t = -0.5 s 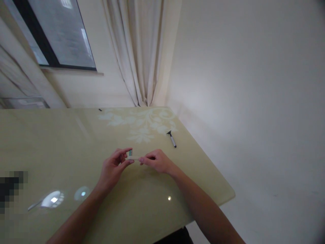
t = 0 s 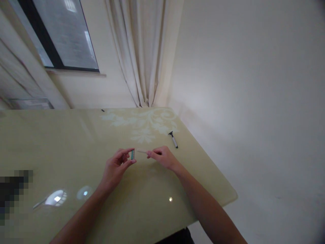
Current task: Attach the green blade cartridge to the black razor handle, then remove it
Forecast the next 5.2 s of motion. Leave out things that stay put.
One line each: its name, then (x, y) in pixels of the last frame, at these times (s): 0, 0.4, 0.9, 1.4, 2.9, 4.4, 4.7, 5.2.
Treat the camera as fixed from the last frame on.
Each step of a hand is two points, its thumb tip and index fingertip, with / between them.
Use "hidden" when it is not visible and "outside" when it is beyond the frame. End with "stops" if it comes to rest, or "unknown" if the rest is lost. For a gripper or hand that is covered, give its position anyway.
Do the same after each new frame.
white toothbrush: (146, 152) (145, 158) (146, 154) (143, 158) (143, 160) (145, 156) stops

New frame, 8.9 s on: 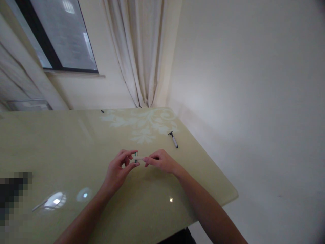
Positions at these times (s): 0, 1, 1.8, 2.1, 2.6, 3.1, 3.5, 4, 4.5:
green blade cartridge: (136, 157) (137, 160) (162, 143) (163, 140) (163, 139) (164, 140) (165, 140) (165, 140) (143, 144)
white toothbrush: (145, 159) (145, 158) (183, 134) (182, 136) (182, 138) (185, 141) stops
left hand: (138, 161)/(137, 151) (139, 162)/(138, 152) (163, 146)/(161, 141) (165, 143)/(162, 138) (164, 142)/(162, 138) (157, 154)/(155, 159) (152, 161)/(151, 166) (163, 147)/(160, 137) (141, 145)/(142, 141)
right hand: (145, 158)/(146, 166) (145, 155)/(147, 164) (182, 132)/(178, 133) (181, 138)/(178, 138) (182, 139)/(180, 139) (161, 139)/(158, 140) (146, 152)/(146, 156) (172, 138)/(170, 137) (171, 141)/(168, 140)

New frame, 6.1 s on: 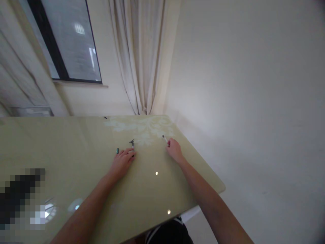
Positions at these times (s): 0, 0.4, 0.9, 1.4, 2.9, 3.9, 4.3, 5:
white toothbrush: (168, 143) (144, 146) (141, 149) (140, 149) (141, 148) (143, 143) stops
black and silver razor handle: (133, 147) (130, 148) (127, 149) (126, 149) (125, 152) (148, 160) (149, 161) (158, 146)
dark blade cartridge: (132, 141) (127, 142) (125, 142) (124, 143) (126, 142) (143, 153) (143, 154) (146, 152)
left hand: (132, 156)/(136, 153) (133, 157)/(137, 156) (128, 158)/(134, 157) (129, 159)/(132, 159) (127, 156)/(123, 163) (142, 161)/(143, 150) (142, 162)/(143, 155) (147, 158)/(145, 151)
right hand: (169, 146)/(167, 144) (145, 151)/(143, 150) (138, 158)/(137, 155) (136, 158)/(138, 150) (138, 160)/(139, 162) (145, 154)/(144, 167) (146, 156)/(148, 167) (158, 140)/(157, 151)

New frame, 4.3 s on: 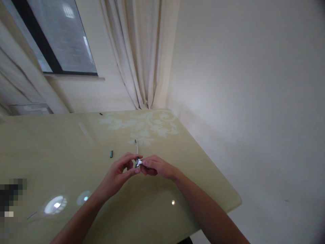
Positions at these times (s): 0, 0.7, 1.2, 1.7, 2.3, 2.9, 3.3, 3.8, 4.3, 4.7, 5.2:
green blade cartridge: (111, 154) (111, 154) (111, 154) (111, 154) (111, 152) (136, 162) (138, 164) (138, 166) (139, 168) (132, 159) (133, 161)
black and silver razor handle: (147, 167) (159, 148) (173, 141) (172, 141) (162, 147) (148, 157) (147, 157) (151, 160) (149, 166) (149, 155) (145, 162)
dark blade cartridge: (137, 163) (142, 158) (161, 143) stops
left hand: (139, 168)/(141, 158) (145, 162)/(144, 152) (163, 147)/(160, 141) (149, 149)/(147, 144) (114, 153)/(112, 150) (138, 166)/(137, 157) (140, 168)/(140, 157) (135, 159)/(138, 165) (141, 169)/(142, 172) (135, 164)/(136, 154) (136, 168)/(136, 155)
right hand: (143, 162)/(146, 174) (158, 141)/(157, 154) (176, 130)/(171, 140) (173, 131)/(169, 142) (159, 139)/(158, 149) (138, 163)/(137, 164) (139, 164)/(142, 165) (141, 169)/(143, 167) (142, 172)/(140, 167) (147, 155)/(144, 161) (143, 162)/(141, 169)

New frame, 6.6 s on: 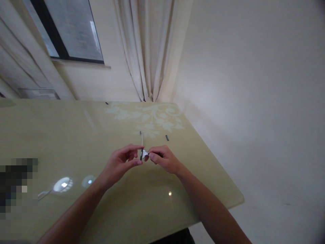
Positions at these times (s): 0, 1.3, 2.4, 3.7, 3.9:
right hand: (149, 155)/(146, 162) (146, 154)/(145, 162) (143, 155)/(141, 158) stops

